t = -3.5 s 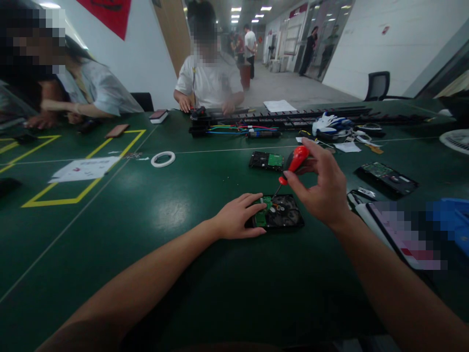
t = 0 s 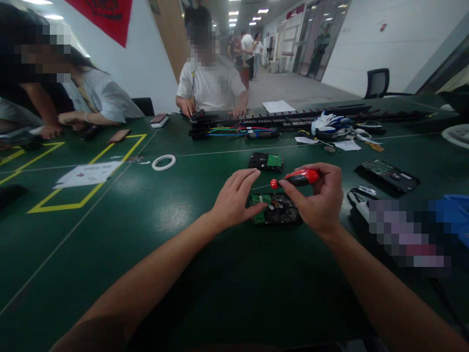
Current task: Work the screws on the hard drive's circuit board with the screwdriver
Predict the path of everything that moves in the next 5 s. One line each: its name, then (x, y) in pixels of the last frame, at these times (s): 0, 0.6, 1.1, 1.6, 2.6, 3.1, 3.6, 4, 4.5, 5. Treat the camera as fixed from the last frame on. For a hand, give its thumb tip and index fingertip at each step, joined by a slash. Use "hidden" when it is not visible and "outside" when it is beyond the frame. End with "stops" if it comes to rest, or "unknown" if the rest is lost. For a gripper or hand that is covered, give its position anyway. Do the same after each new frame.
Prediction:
red and black screwdriver: (291, 180) (197, 137) (203, 148) (238, 209) (245, 219) (248, 223) (242, 207) (221, 150) (229, 153) (236, 162)
left hand: (265, 204)/(263, 173) (206, 147)/(204, 136) (215, 151)/(208, 153) (237, 210)/(245, 210) unknown
right hand: (284, 183)/(308, 167) (246, 183)/(245, 183) (235, 185)/(236, 185) (252, 189)/(252, 189) (256, 193)/(257, 195) (259, 199)/(255, 200) (273, 194)/(268, 191) (268, 214)/(262, 202) (267, 218)/(261, 204) (268, 218)/(261, 206)

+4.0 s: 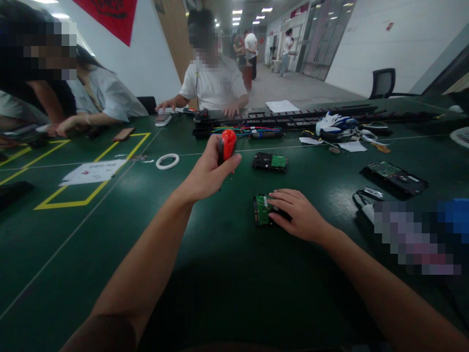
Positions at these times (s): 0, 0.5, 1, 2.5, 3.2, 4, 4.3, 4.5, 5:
red and black screwdriver: (227, 150) (236, 153) (242, 162) (249, 165) (266, 164) (259, 163) stops
left hand: (240, 157)/(234, 149) (250, 162)/(232, 125) (255, 167)/(239, 135) (258, 172)/(250, 144) (273, 138)/(273, 141) (260, 137)/(264, 138) (267, 139)/(267, 139) (266, 141)/(269, 138) (260, 140)/(270, 139)
right hand: (273, 215)/(266, 203) (272, 219)/(265, 205) (272, 219)/(265, 207) (272, 219)/(265, 207) (273, 219)/(266, 209) (268, 223)/(263, 214) (267, 226)/(263, 214) (267, 227)/(264, 213) (263, 215)/(264, 212)

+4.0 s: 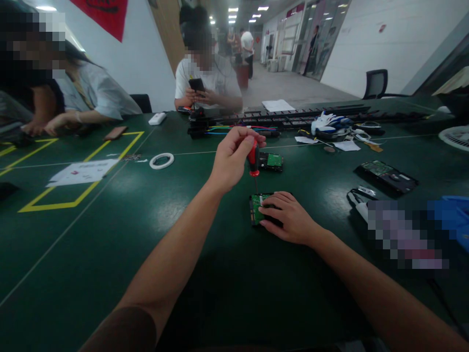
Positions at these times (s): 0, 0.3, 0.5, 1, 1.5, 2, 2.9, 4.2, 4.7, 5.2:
left hand: (254, 135)/(259, 136) (261, 138)/(261, 138) (260, 139)/(263, 137) (254, 138)/(264, 137) (260, 140)/(263, 136) (263, 140)/(263, 139) (247, 136)/(257, 140) (247, 130)/(254, 140) (260, 134)/(264, 148) (260, 136)/(255, 148)

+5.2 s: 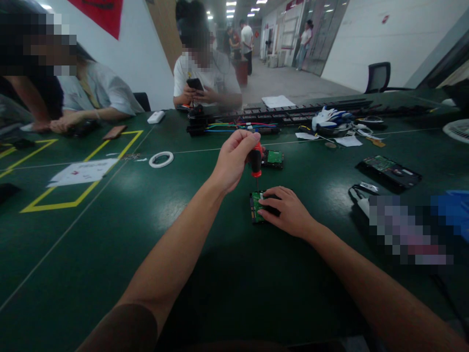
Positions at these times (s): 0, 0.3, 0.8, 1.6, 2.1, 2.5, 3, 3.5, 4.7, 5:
left hand: (260, 131)/(255, 143) (260, 135)/(257, 140) (254, 127)/(258, 140) (259, 132)/(257, 140) (247, 126)/(254, 137) (264, 131)/(256, 136) (255, 133)/(261, 137) (259, 126)/(257, 137) (260, 129)/(254, 141) (262, 130)/(262, 142)

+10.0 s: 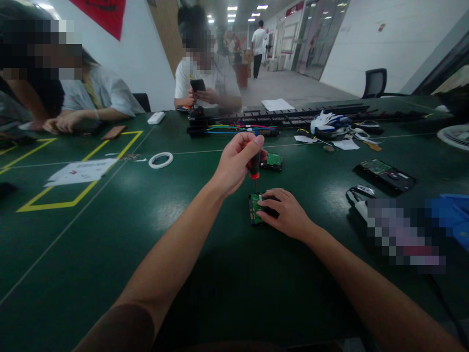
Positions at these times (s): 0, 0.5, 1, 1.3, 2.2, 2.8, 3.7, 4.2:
left hand: (263, 134)/(257, 143) (261, 136)/(262, 145) (249, 128)/(261, 139) (258, 131)/(261, 146) (260, 141)/(268, 142) (268, 137)/(261, 148) (257, 132)/(263, 143) (267, 136)/(264, 145)

